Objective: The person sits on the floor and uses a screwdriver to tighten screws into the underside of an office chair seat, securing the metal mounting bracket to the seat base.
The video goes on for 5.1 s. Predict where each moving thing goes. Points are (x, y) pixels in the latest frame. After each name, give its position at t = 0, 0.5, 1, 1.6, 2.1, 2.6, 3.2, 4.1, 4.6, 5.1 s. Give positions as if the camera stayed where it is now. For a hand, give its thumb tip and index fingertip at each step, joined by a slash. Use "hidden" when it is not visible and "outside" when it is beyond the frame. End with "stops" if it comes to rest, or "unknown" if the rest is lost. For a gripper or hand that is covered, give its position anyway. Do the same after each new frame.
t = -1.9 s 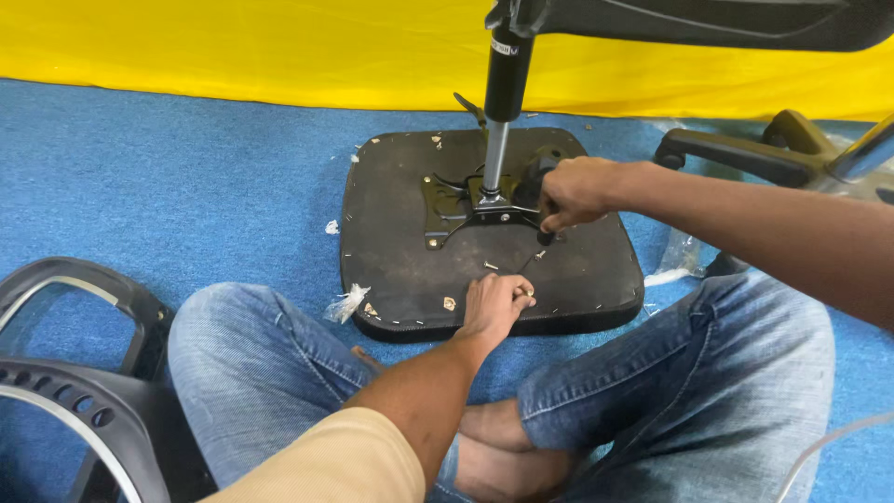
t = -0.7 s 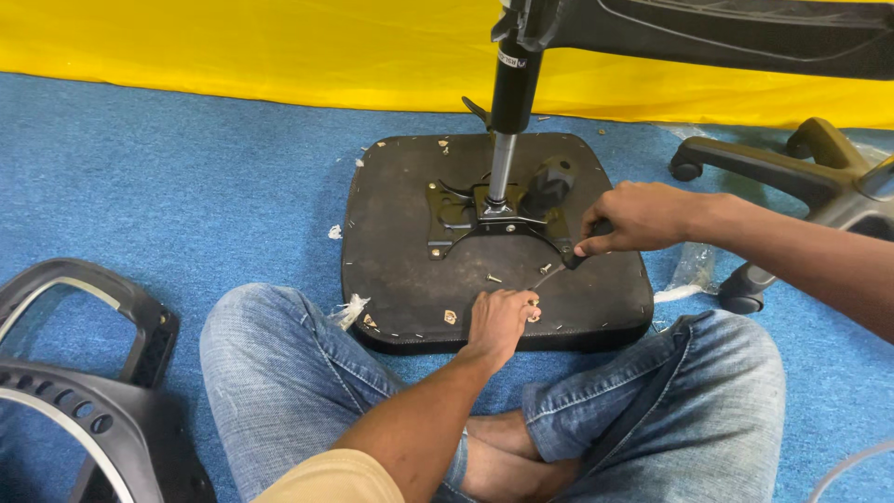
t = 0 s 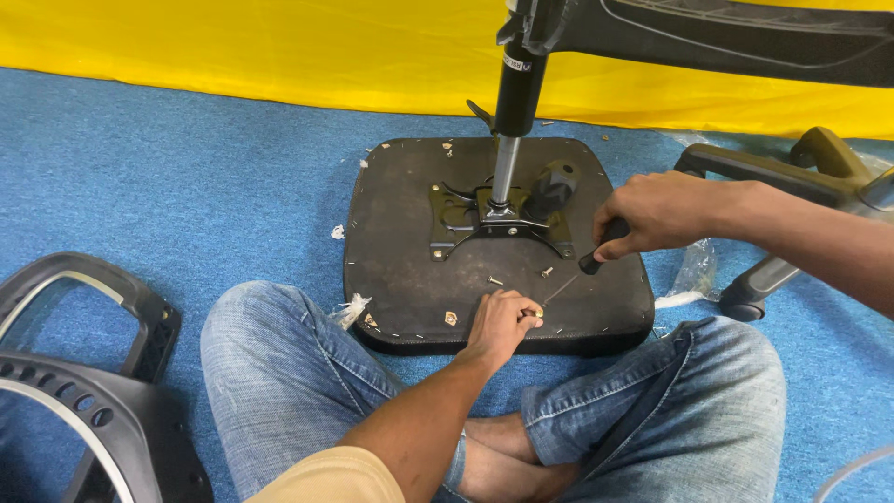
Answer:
black-handled screwdriver: (590, 264) (582, 277) (580, 281) (578, 280) (576, 280) (574, 282) (572, 281) (556, 281) stops
right hand: (600, 262)/(602, 247) (595, 278)/(592, 260) (583, 271)/(592, 259) (580, 265)/(592, 262) (578, 264)/(592, 262) (576, 266)/(588, 261) (573, 263)/(591, 264) (562, 275)/(576, 269) (584, 284)/(563, 265) (551, 284)/(566, 261)

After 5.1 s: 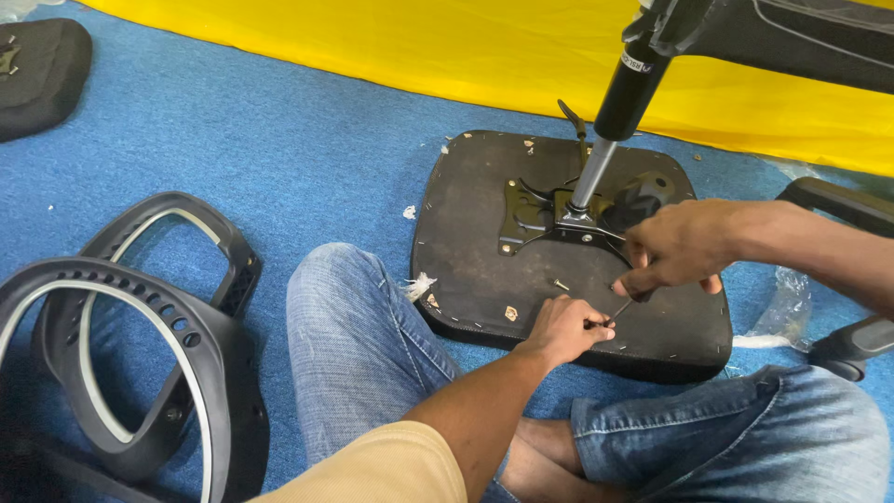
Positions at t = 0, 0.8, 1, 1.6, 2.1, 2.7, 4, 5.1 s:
right hand: (636, 289)/(653, 269) (641, 297)/(646, 264) (673, 295)/(650, 269) (656, 311)/(642, 263) (631, 258)/(667, 263) (633, 267)/(669, 271) (626, 263)/(661, 252) (633, 266)/(647, 252)

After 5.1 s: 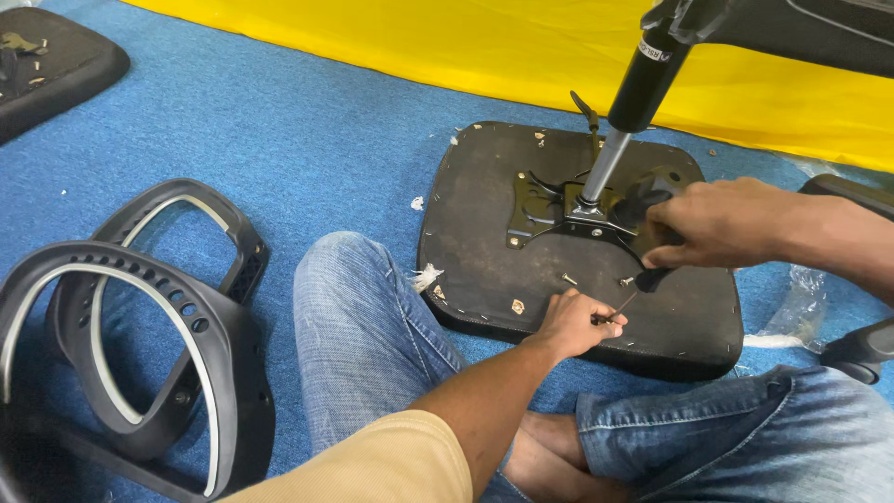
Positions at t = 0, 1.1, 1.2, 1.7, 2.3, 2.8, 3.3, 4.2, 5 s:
right hand: (650, 262)/(665, 248) (665, 280)/(660, 252) (655, 265)/(668, 250) (666, 282)/(655, 251) (651, 272)/(658, 248) (661, 279)/(663, 254) (665, 282)/(660, 253) (660, 302)/(655, 256) (656, 266)/(674, 253)

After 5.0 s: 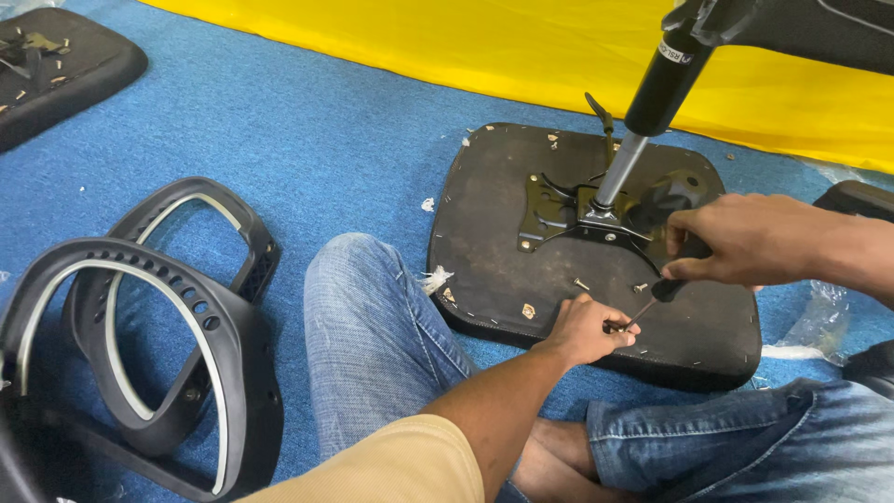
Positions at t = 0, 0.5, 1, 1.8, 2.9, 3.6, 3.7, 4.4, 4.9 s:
right hand: (673, 277)/(692, 264) (681, 289)/(692, 266) (689, 304)/(674, 270) (671, 267)/(693, 263) (655, 268)/(692, 240) (682, 290)/(690, 255) (676, 274)/(706, 256) (659, 266)/(690, 233) (685, 243)/(714, 242)

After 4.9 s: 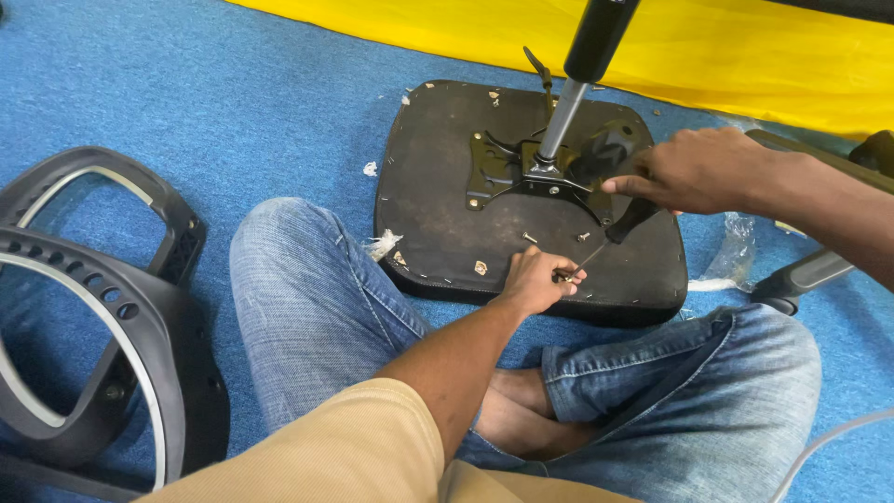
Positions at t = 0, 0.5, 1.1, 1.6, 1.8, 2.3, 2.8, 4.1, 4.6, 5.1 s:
black-handled screwdriver: (619, 231) (607, 235) (616, 233) (613, 235) (610, 234) (597, 238) (606, 237) (611, 235) (616, 232) (607, 234)
right hand: (620, 192)/(646, 190) (614, 208)/(661, 186) (603, 211)/(638, 182) (611, 213)/(633, 183) (619, 228)/(624, 194) (607, 241)/(590, 206) (608, 243)/(598, 196) (606, 206)/(640, 199) (612, 193)/(642, 191) (617, 206)/(649, 193)

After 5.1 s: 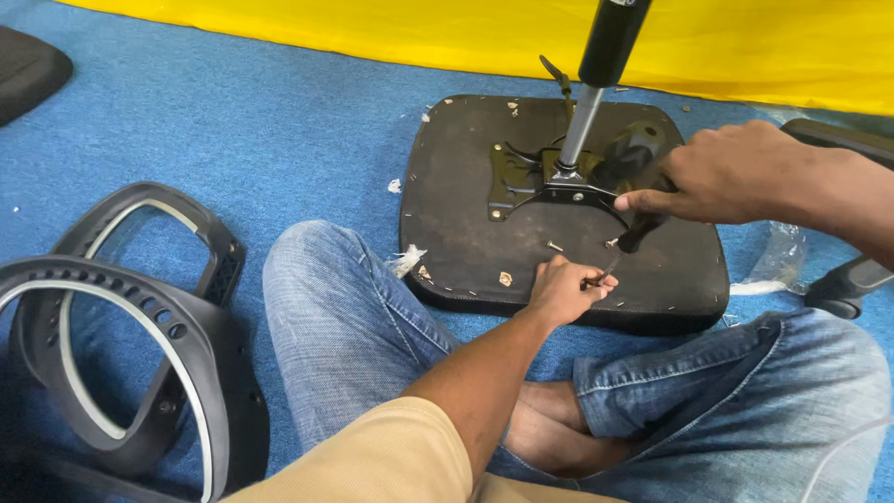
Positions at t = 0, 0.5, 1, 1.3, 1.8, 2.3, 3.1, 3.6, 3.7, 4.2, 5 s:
left hand: (609, 289)/(614, 283) (603, 291)/(607, 285) (602, 294)/(608, 288) stops
right hand: (638, 212)/(672, 198) (636, 225)/(655, 193) (637, 224)/(689, 213) (651, 255)/(642, 217) (641, 252)/(629, 206) (645, 257)/(638, 214) (635, 229)/(663, 208) (645, 236)/(686, 217) (632, 246)/(657, 204) (617, 246)/(637, 206) (645, 253)/(635, 222)

